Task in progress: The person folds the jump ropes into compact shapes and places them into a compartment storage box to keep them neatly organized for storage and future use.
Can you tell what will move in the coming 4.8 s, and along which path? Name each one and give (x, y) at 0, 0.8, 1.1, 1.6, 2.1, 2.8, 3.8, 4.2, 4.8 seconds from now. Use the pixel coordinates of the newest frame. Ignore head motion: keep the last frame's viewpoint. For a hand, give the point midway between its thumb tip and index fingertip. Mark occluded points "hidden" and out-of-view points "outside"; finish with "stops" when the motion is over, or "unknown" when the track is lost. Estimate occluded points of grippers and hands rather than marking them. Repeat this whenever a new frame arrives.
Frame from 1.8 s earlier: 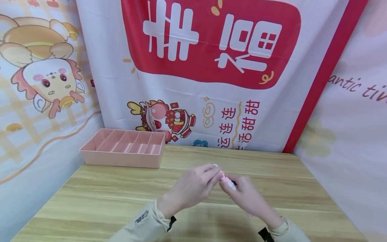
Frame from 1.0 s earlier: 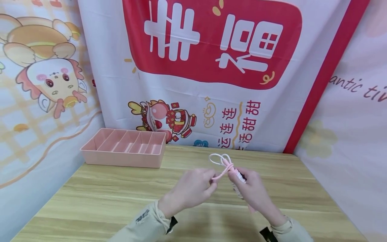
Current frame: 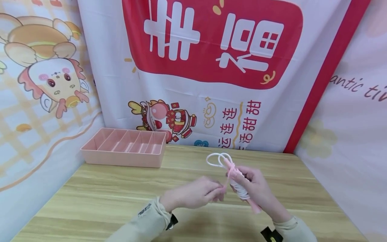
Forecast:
pink and white jump rope: (238, 183) (240, 185) (241, 185) (240, 185) (241, 186) (240, 188) (243, 176) stops
left hand: (220, 196) (206, 182) (208, 169) (207, 157) (212, 160) (213, 161) (212, 176) (214, 184) (223, 190)
right hand: (226, 176) (226, 178) (227, 176) (227, 177) (228, 177) (226, 177) (233, 165) stops

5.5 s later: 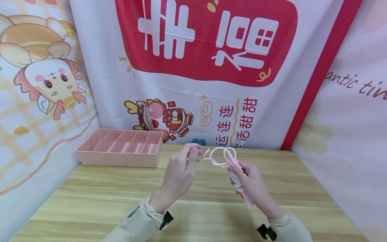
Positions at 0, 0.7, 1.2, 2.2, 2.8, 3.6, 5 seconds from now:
pink and white jump rope: (236, 179) (231, 174) (228, 174) (225, 180) (224, 178) (221, 173) (217, 167)
left hand: (197, 149) (226, 189) (224, 185) (226, 189) (226, 188) (222, 182) (219, 174)
right hand: (226, 167) (226, 162) (223, 164) (218, 169) (219, 167) (223, 164) (227, 163)

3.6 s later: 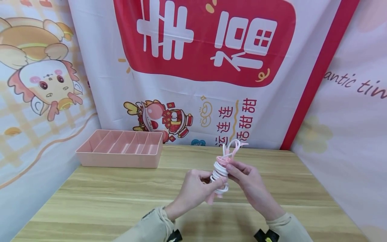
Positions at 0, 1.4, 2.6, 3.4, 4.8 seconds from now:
pink and white jump rope: (220, 173) (216, 167) (158, 149) (146, 147) (152, 141)
left hand: (221, 181) (218, 174) (159, 156) (144, 154) (147, 140)

